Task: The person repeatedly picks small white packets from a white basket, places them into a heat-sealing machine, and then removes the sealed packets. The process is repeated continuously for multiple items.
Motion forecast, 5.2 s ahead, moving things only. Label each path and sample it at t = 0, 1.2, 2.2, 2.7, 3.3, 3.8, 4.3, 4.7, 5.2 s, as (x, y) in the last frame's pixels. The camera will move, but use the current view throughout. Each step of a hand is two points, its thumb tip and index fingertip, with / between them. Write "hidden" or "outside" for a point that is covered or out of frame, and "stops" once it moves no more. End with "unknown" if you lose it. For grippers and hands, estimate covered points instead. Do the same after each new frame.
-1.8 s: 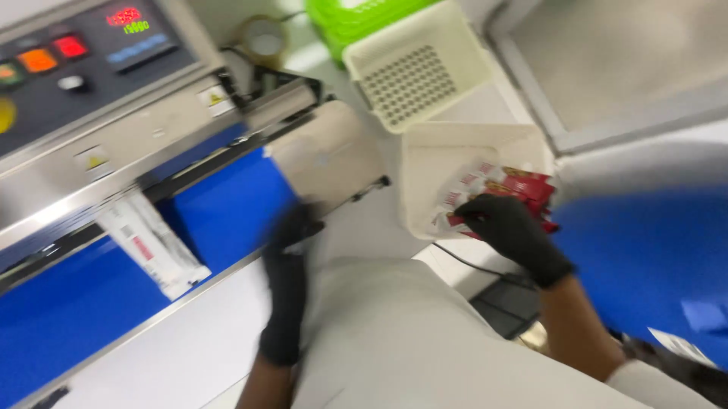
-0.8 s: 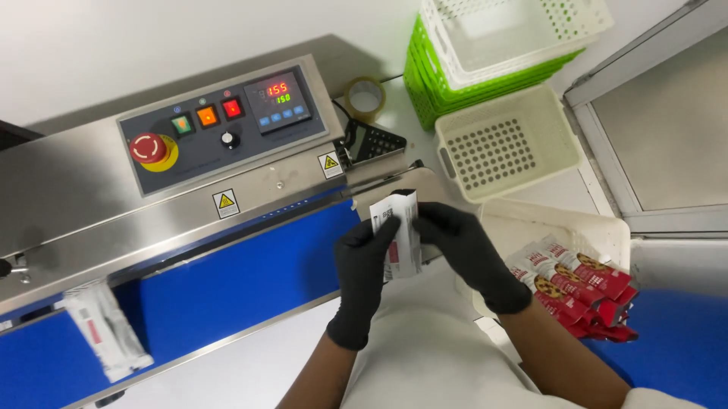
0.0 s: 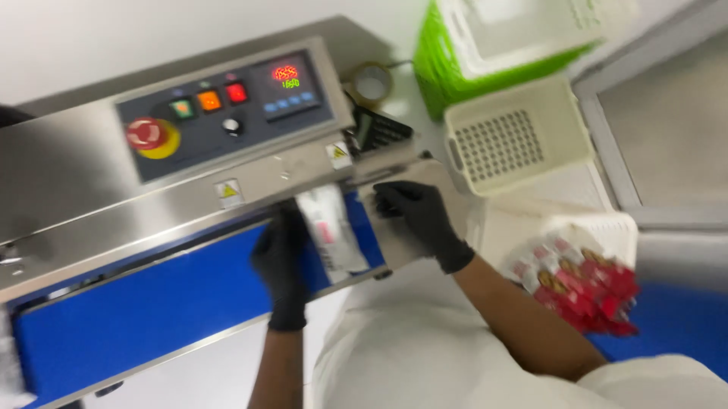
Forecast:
red and white snack packet: hidden outside (354, 164) outside stops
red and white snack packet: hidden hidden hidden hidden (632, 317) outside (432, 338) (410, 271) (420, 241)
left hand: (287, 219)/(287, 222) (477, 316)/(482, 279) (363, 183)/(365, 191) (270, 238)/(271, 237) (344, 291)/(342, 274) (466, 303)/(456, 272) (406, 243)/(402, 230) (380, 223)/(385, 227) (392, 224)/(391, 228)
right hand: (382, 188)/(384, 187) (537, 314)/(532, 285) (381, 182)/(385, 182) (384, 205)/(383, 201) (588, 285)/(583, 276) (561, 319)/(509, 262) (402, 302)/(389, 282) (399, 295)/(399, 256) (415, 235)/(410, 206)

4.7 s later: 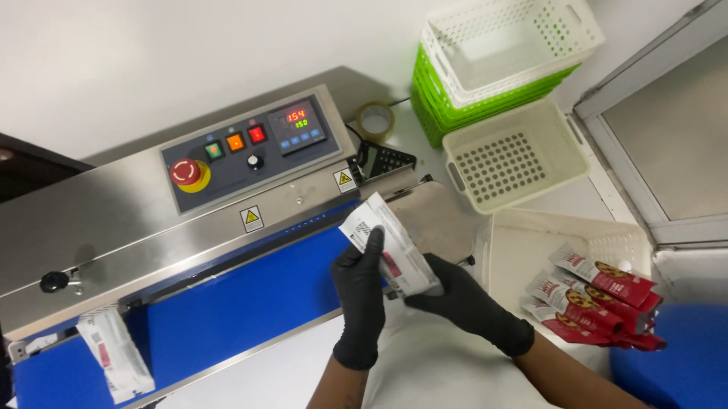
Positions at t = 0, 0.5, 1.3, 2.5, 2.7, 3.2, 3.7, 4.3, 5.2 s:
red and white snack packet: (389, 249) (397, 226) (344, 239) outside outside outside outside hidden hidden
red and white snack packet: hidden hidden hidden hidden outside (372, 340) (371, 217) (139, 339) (139, 339)
left hand: (381, 234)/(385, 237) (394, 237)/(394, 241) (313, 232)/(314, 232) (480, 321)/(448, 264) (463, 283)/(447, 255) (414, 244)/(407, 240) (380, 210)/(378, 214) (287, 269)/(280, 261) (470, 317)/(445, 262)
right hand: (405, 302)/(404, 267) (415, 245)/(410, 221) (363, 212)/(369, 209) unknown

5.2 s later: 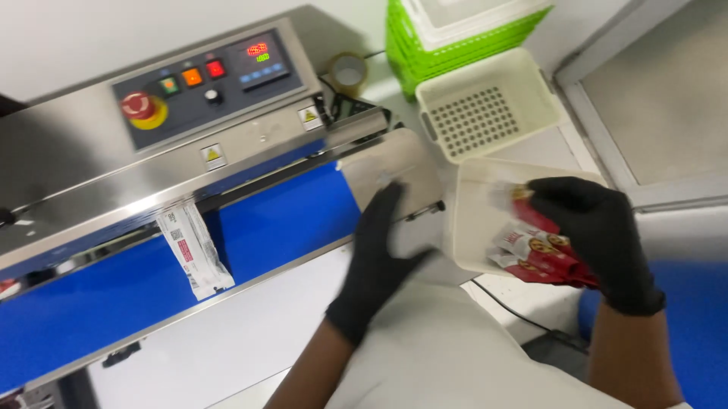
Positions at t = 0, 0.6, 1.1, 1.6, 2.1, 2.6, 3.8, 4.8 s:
red and white snack packet: (528, 207) (345, 168) (349, 127) (361, 176) (355, 159) (340, 152) (238, 230) (238, 230)
red and white snack packet: hidden hidden hidden hidden hidden hidden (539, 225) (376, 166)
left hand: (425, 245)/(402, 191) (375, 170)/(367, 177) (384, 170)/(367, 160) (396, 200)/(380, 182) (372, 177)/(362, 173) (332, 153)/(331, 159) (429, 246)/(415, 201) (362, 155)/(364, 152)
right hand: (535, 207)/(531, 192) (376, 232)/(373, 216) (374, 156)/(378, 149) (485, 91)/(485, 88) (379, 171)/(381, 169) (353, 146)/(359, 148) (536, 220)/(541, 224) (387, 142)/(381, 142)

